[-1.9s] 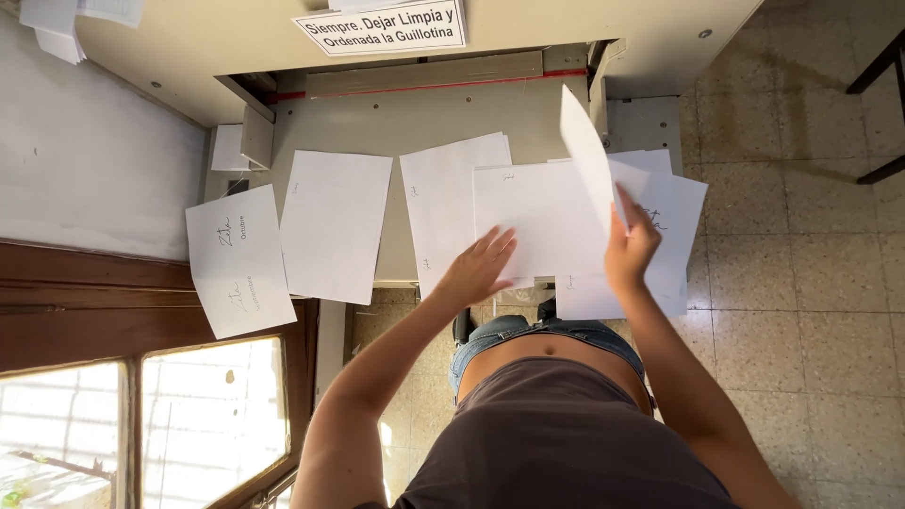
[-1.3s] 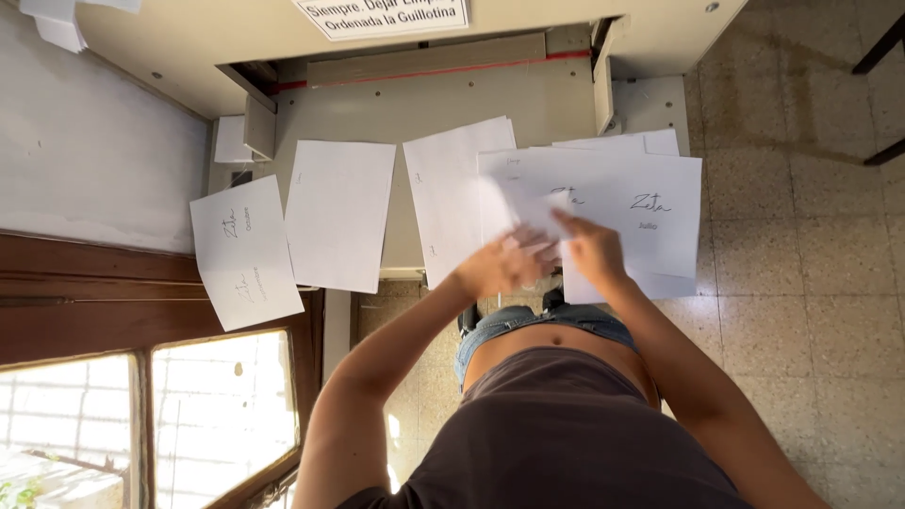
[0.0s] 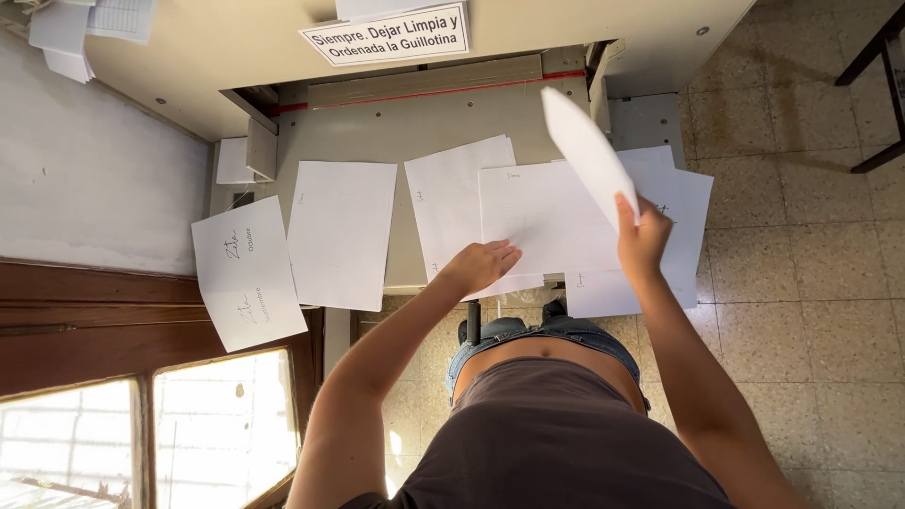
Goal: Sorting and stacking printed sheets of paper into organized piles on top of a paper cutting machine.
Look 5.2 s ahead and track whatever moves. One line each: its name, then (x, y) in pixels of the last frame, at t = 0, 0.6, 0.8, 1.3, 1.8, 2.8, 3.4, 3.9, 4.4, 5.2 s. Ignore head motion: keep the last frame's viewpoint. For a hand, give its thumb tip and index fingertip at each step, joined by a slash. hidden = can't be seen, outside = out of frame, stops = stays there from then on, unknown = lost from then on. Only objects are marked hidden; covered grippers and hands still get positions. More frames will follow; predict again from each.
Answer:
bunch of white sheets with 'Zeta Agosto / Julio' printed on top: (611, 191) (599, 199) (601, 198) (600, 197) (598, 210) (591, 216) (605, 211) (601, 208) (601, 210) (593, 217)
left hand: (512, 265)/(513, 256) (498, 210)/(493, 166) (497, 210)/(491, 170) (495, 209)/(499, 168) (496, 210)/(492, 165) (557, 224)/(555, 200) (501, 208)/(492, 171) (497, 210)/(499, 176) (498, 208)/(487, 169) (493, 221)/(494, 208)
right hand: (621, 197)/(619, 200) (594, 209)/(591, 194) (594, 208)/(591, 194) (590, 210)/(587, 195) (584, 218)/(581, 205) (583, 239)/(567, 236) (603, 221)/(599, 234) (601, 222)/(599, 211) (599, 223)/(596, 212) (586, 231)/(581, 236)

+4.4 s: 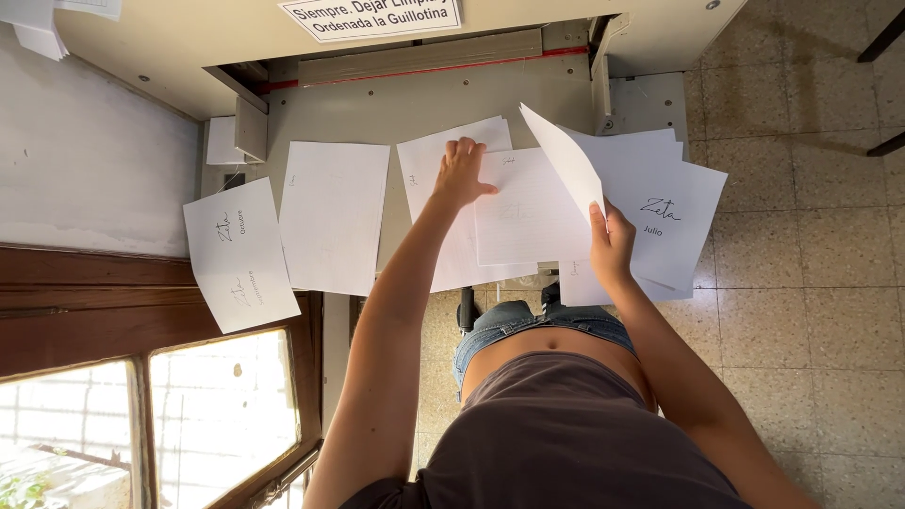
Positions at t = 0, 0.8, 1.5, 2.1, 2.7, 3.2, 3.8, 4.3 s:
bunch of white sheets with 'Zeta Agosto / Julio' printed on top: (600, 195) (592, 202) (592, 204) (591, 203) (590, 203) (591, 203) (609, 200) (615, 182)
left hand: (494, 192)/(484, 150) (488, 206)/(490, 192) (502, 207)/(478, 180) (503, 213)/(464, 180) (491, 208)/(472, 182) (500, 208)/(490, 198) (587, 224)/(588, 191) (500, 209)/(483, 167)
right hand: (597, 209)/(594, 197) (583, 217)/(579, 222) (580, 217)/(581, 239) (579, 217)/(581, 240) (578, 218)/(580, 239) (578, 219)/(580, 240) (563, 274)/(582, 221) (629, 206)/(624, 217)

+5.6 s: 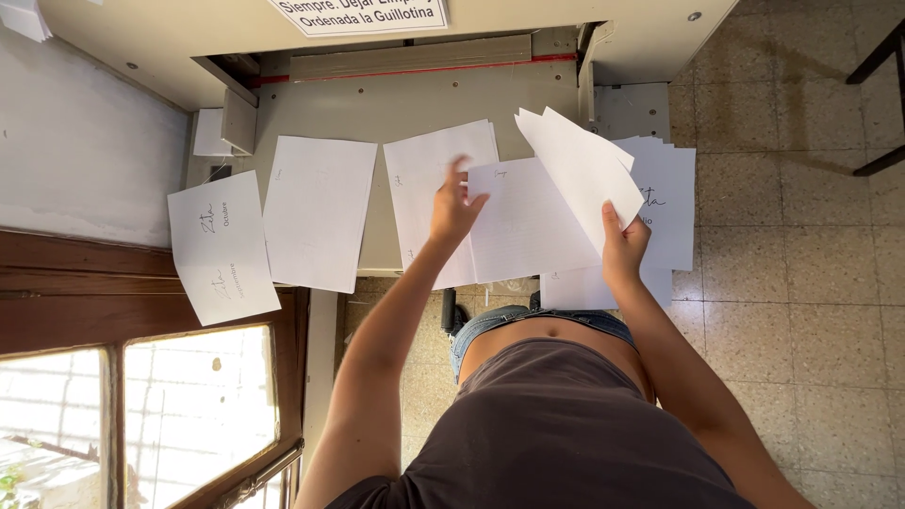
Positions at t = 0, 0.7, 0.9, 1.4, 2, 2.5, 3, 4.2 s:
bunch of white sheets with 'Zeta Agosto / Julio' printed on top: (594, 184) (590, 206) (594, 215) (594, 215) (586, 217) (599, 214) (605, 208) (617, 226)
left hand: (486, 199)/(463, 158) (569, 220)/(552, 209) (589, 212)/(558, 209) (583, 206)/(562, 209) (559, 215)/(546, 224) (504, 243)/(507, 239) (506, 243)/(507, 249) (519, 240)/(520, 244)
right hand: (610, 207)/(604, 217) (584, 220)/(585, 229) (575, 235)/(574, 235) (577, 225)/(572, 230) (566, 234)/(563, 245) (555, 256)/(537, 233) (565, 270)/(544, 245) (558, 265)/(558, 228)

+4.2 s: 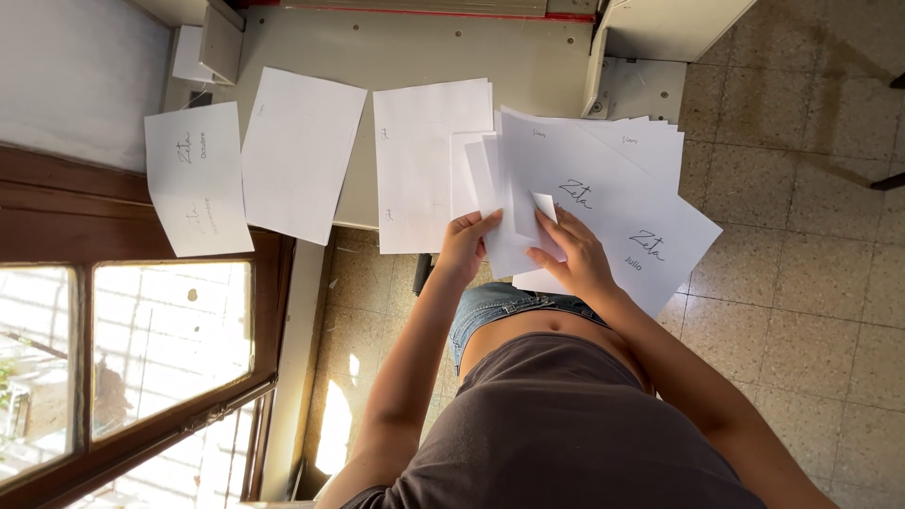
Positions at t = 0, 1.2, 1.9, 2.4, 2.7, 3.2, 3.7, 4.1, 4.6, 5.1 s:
bunch of white sheets with 'Zeta Agosto / Julio' printed on top: (600, 218) (588, 214) (585, 212) (599, 201) (596, 217) (598, 212) (586, 219) (589, 190) (597, 194) (589, 200)
left hand: (499, 217)/(500, 220) (517, 207)/(517, 217) (515, 221)/(510, 222) (501, 225)/(500, 230) (509, 216)/(510, 224) (519, 218)/(519, 223) (539, 224)/(531, 193) (500, 198)/(475, 171) (492, 264)/(499, 221) (495, 255)/(495, 227)
right hand: (530, 251)/(538, 212) (541, 219)/(543, 236) (549, 216)/(547, 219) (613, 207)/(604, 214) (560, 225)/(553, 223) (559, 232)/(551, 230) (555, 226)/(544, 218) (548, 240)/(530, 215) (573, 230)/(557, 203) (550, 241)/(524, 224)

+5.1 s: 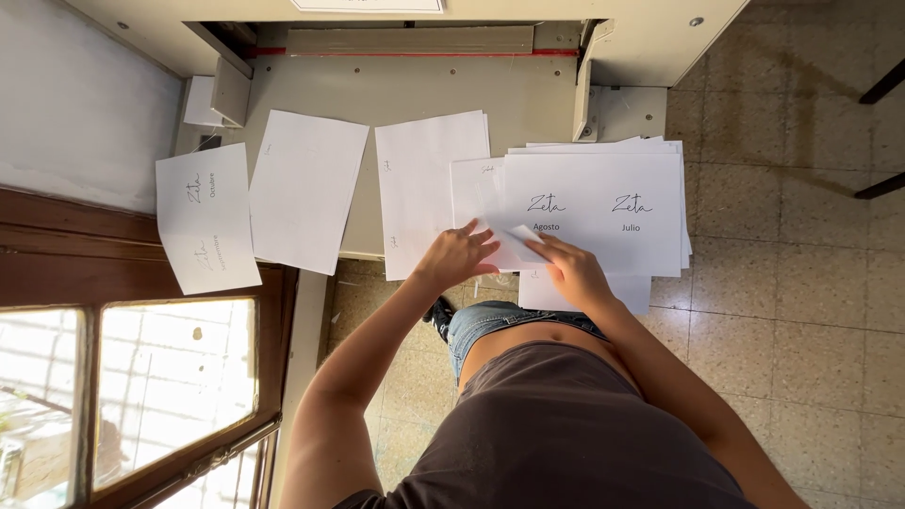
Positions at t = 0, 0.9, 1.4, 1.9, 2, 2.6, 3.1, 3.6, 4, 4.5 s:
bunch of white sheets with 'Zeta Agosto / Julio' printed on top: (588, 213) (577, 213) (575, 210) (577, 210) (577, 210) (574, 212) (557, 216) (562, 213) stops
left hand: (500, 273)/(499, 246) (462, 202)/(460, 163) (463, 203)/(459, 163) (462, 202)/(461, 159) (462, 202)/(461, 160) (461, 201)/(464, 160) (505, 241)/(515, 214) (463, 201)/(450, 159) (460, 200)/(450, 161) (446, 175)/(454, 171)
right hand: (554, 256)/(527, 240) (537, 253)/(518, 240) (537, 253)/(517, 238) (538, 250)/(517, 237) (539, 250)/(518, 237) (535, 251)/(519, 237) (536, 239)/(542, 257) (547, 229)/(547, 242) (551, 226)/(552, 237) (550, 226)/(552, 235)

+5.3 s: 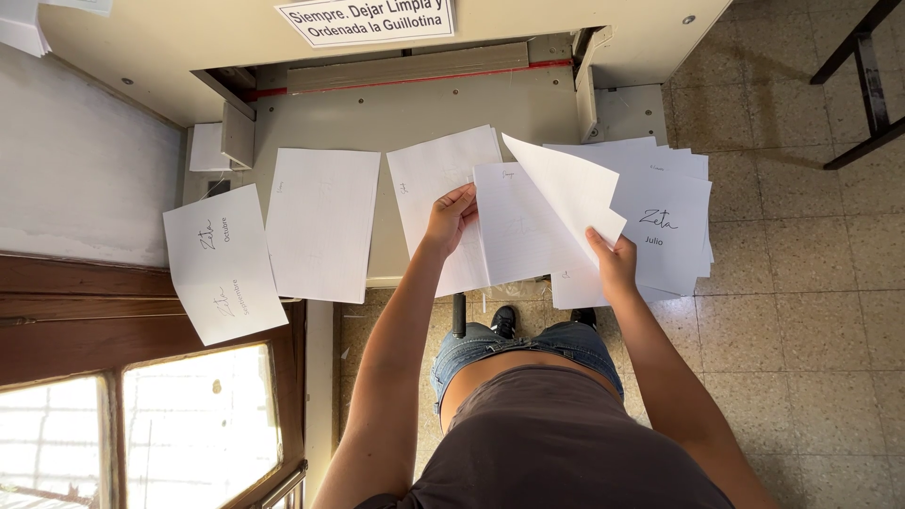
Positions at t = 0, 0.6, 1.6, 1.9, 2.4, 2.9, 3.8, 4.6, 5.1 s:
left hand: (475, 187)/(480, 182) (475, 187)/(481, 183) (585, 246)/(570, 205) (564, 251)/(577, 209) (478, 212)/(471, 175) (522, 218)/(520, 186) (486, 206)/(476, 174) (491, 196)/(486, 177) (521, 220)/(527, 204)
right hand: (585, 223)/(587, 233) (584, 222)/(587, 232) (589, 232)/(587, 236) (580, 239)/(585, 252) (585, 225)/(587, 238) stops

